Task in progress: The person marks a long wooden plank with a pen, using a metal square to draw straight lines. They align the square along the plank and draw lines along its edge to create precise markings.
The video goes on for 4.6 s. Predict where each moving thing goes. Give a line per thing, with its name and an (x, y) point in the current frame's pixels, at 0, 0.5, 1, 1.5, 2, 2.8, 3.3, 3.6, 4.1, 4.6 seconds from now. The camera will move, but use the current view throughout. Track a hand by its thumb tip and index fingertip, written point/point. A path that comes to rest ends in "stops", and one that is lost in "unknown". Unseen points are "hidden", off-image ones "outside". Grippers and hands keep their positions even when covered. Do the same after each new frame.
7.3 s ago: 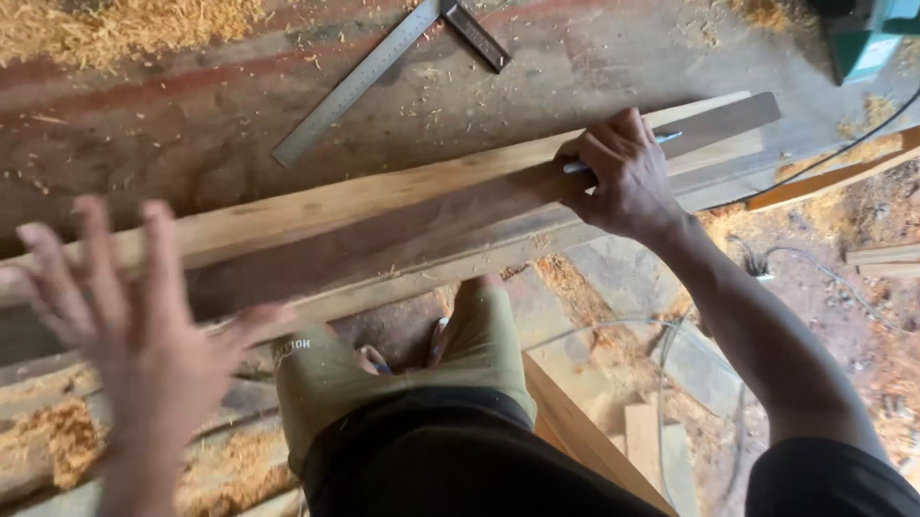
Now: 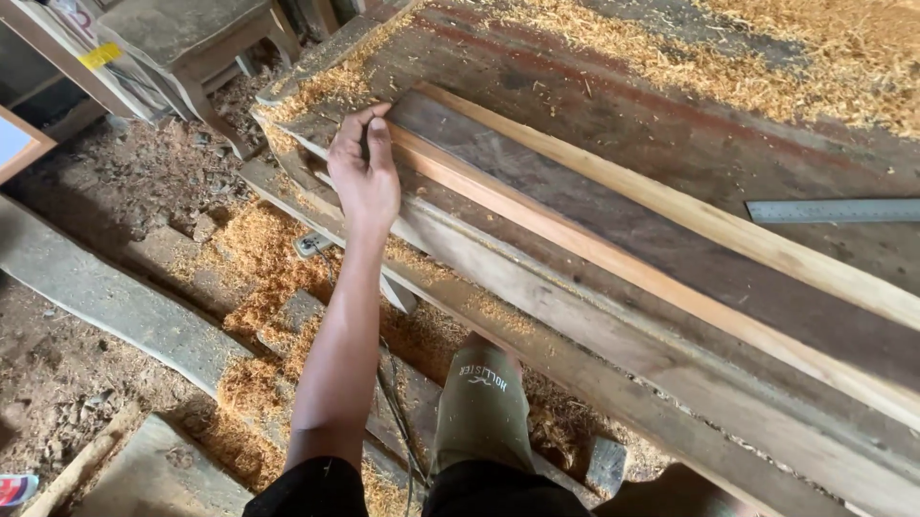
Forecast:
dark curved wooden template strip: (776, 294) (778, 316) (833, 342) (846, 359) (846, 365) (846, 368) stops
left hand: (377, 127)/(392, 112) (382, 125)/(381, 113) (660, 302)/(699, 262) (691, 320)/(714, 289) (702, 323)/(725, 297) (715, 326)/(725, 311) (717, 330)/(726, 310) (721, 336)/(723, 307) (724, 334)/(723, 307) (747, 354)/(726, 308)

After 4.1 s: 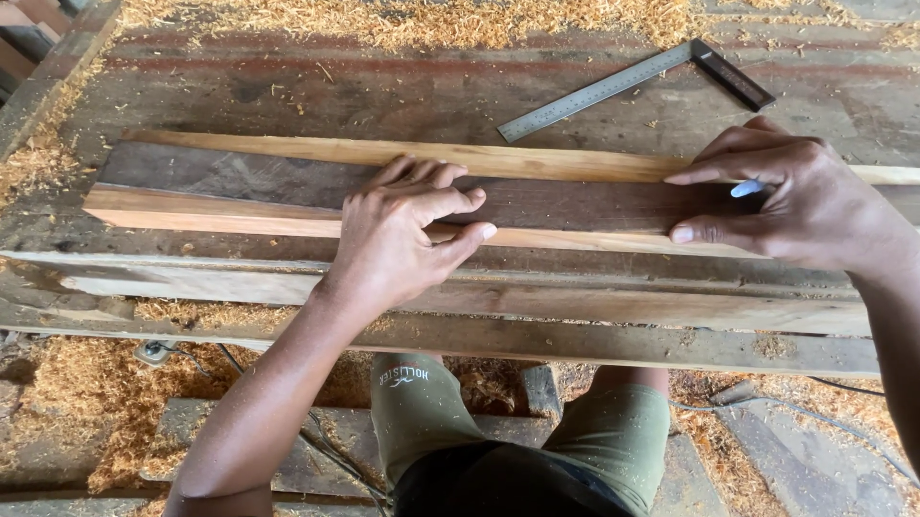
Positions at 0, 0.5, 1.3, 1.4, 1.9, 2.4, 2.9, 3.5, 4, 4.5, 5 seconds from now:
left hand: (489, 223)/(481, 202) (509, 231)/(482, 201) (549, 226)/(490, 216) (550, 224)/(489, 212) (541, 227)/(490, 211) (518, 228)/(490, 206) (518, 230)/(491, 208) (520, 230)/(491, 210) (466, 229)/(489, 205) (475, 226)/(492, 202) (477, 211)/(486, 183)
right hand: (683, 242)/(670, 182) (691, 247)/(671, 188) (686, 235)/(671, 183) (690, 237)/(672, 186) (689, 238)/(672, 187) (686, 237)/(672, 187) (685, 236)/(674, 187) (684, 236)/(674, 186) (692, 238)/(671, 190) (694, 235)/(671, 186) (682, 223)/(667, 169)

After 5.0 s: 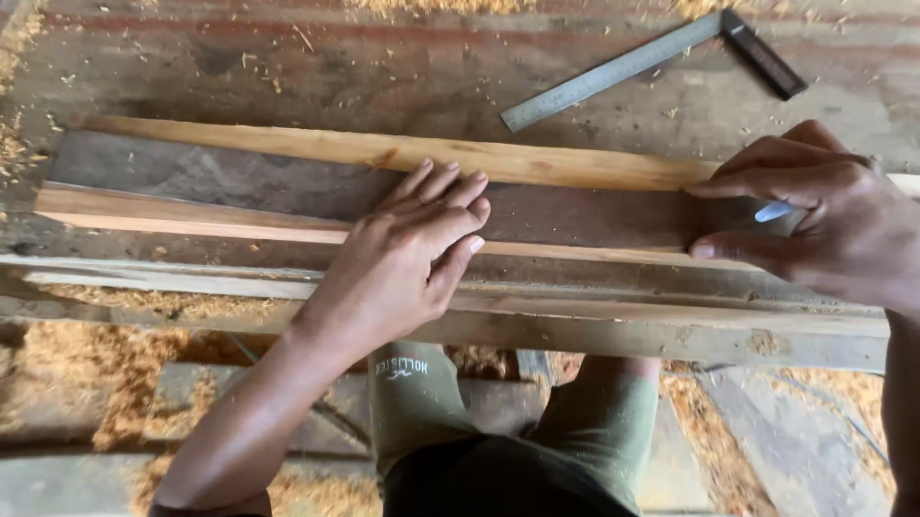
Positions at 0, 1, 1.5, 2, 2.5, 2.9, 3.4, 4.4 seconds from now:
dark curved wooden template strip: (582, 217) (607, 210) (610, 216) (504, 220) stops
blue and white pen: (773, 211) (844, 192) (771, 241) (682, 301) (686, 223) (608, 264) (603, 266) outside
right hand: (703, 257)/(693, 194) (704, 229)/(709, 177) outside (709, 289)/(611, 199) (637, 216)/(534, 169) (616, 258)/(535, 195) (627, 268)/(534, 206) outside

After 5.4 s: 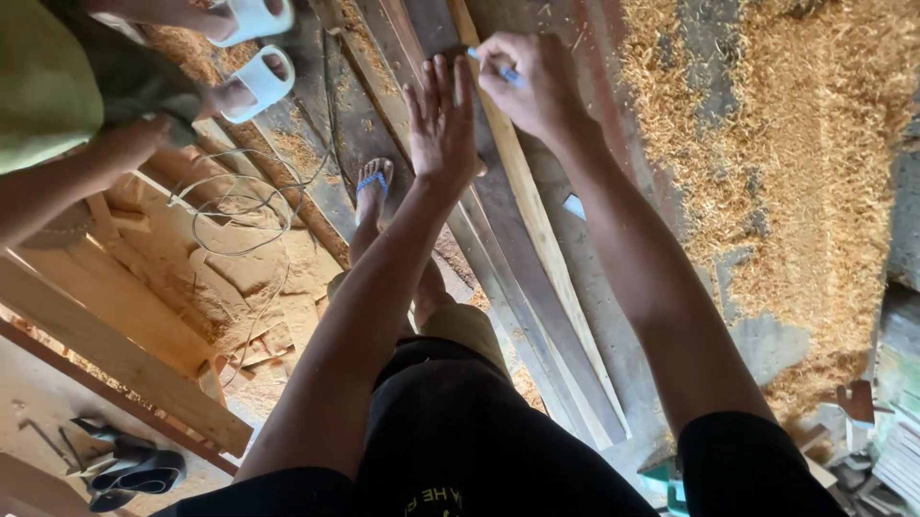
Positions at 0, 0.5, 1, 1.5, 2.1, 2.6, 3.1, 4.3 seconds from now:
blue and white pen: (499, 68) (552, 211) (574, 277) (548, 194) outside outside outside outside
left hand: (488, 168)/(455, 59) (489, 171)/(461, 62) (492, 174)/(463, 64) (486, 173)/(462, 59) (449, 92)/(450, 52) (445, 90)/(447, 59) stops
right hand: (482, 67)/(476, 59) (534, 203)/(533, 198) (566, 275)/(565, 276) (533, 194)/(533, 193) outside outside outside outside

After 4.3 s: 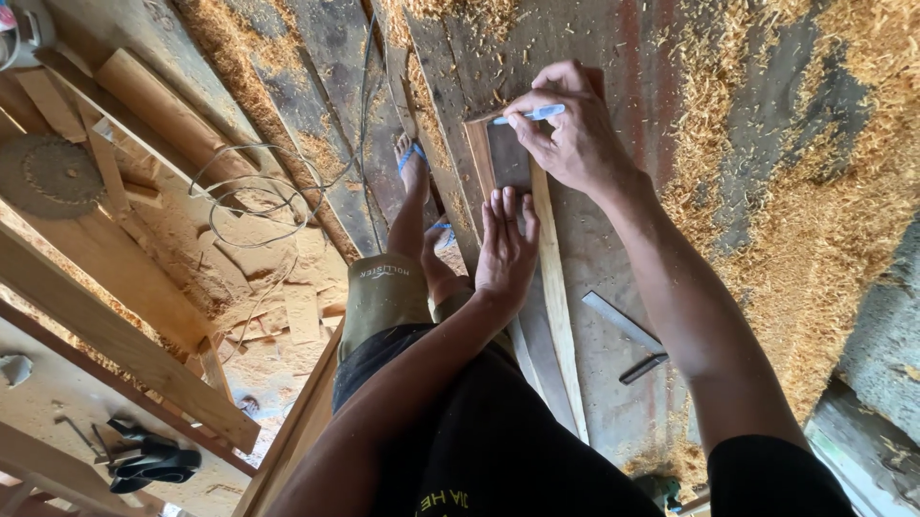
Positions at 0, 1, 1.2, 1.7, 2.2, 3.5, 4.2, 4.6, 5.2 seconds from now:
blue and white pen: (532, 115) (590, 385) (575, 382) (576, 378) (613, 414) (610, 480) (618, 507) (615, 503) (595, 441)
left hand: (520, 223)/(524, 198) (533, 284)/(549, 213) (536, 289)/(550, 222) (549, 367)/(558, 324) (548, 365)/(556, 323) (551, 367)/(558, 322) (541, 352)/(546, 309) (542, 350)/(545, 307) (552, 368)/(556, 323)
right hand: (511, 123)/(513, 116) (572, 376)/(581, 387) (565, 377)/(566, 392) (563, 380)/(563, 389) (610, 408)/(609, 406) (607, 473)/(608, 472) (617, 501)/(612, 495) (614, 498)/(611, 494) (594, 438)/(593, 440)

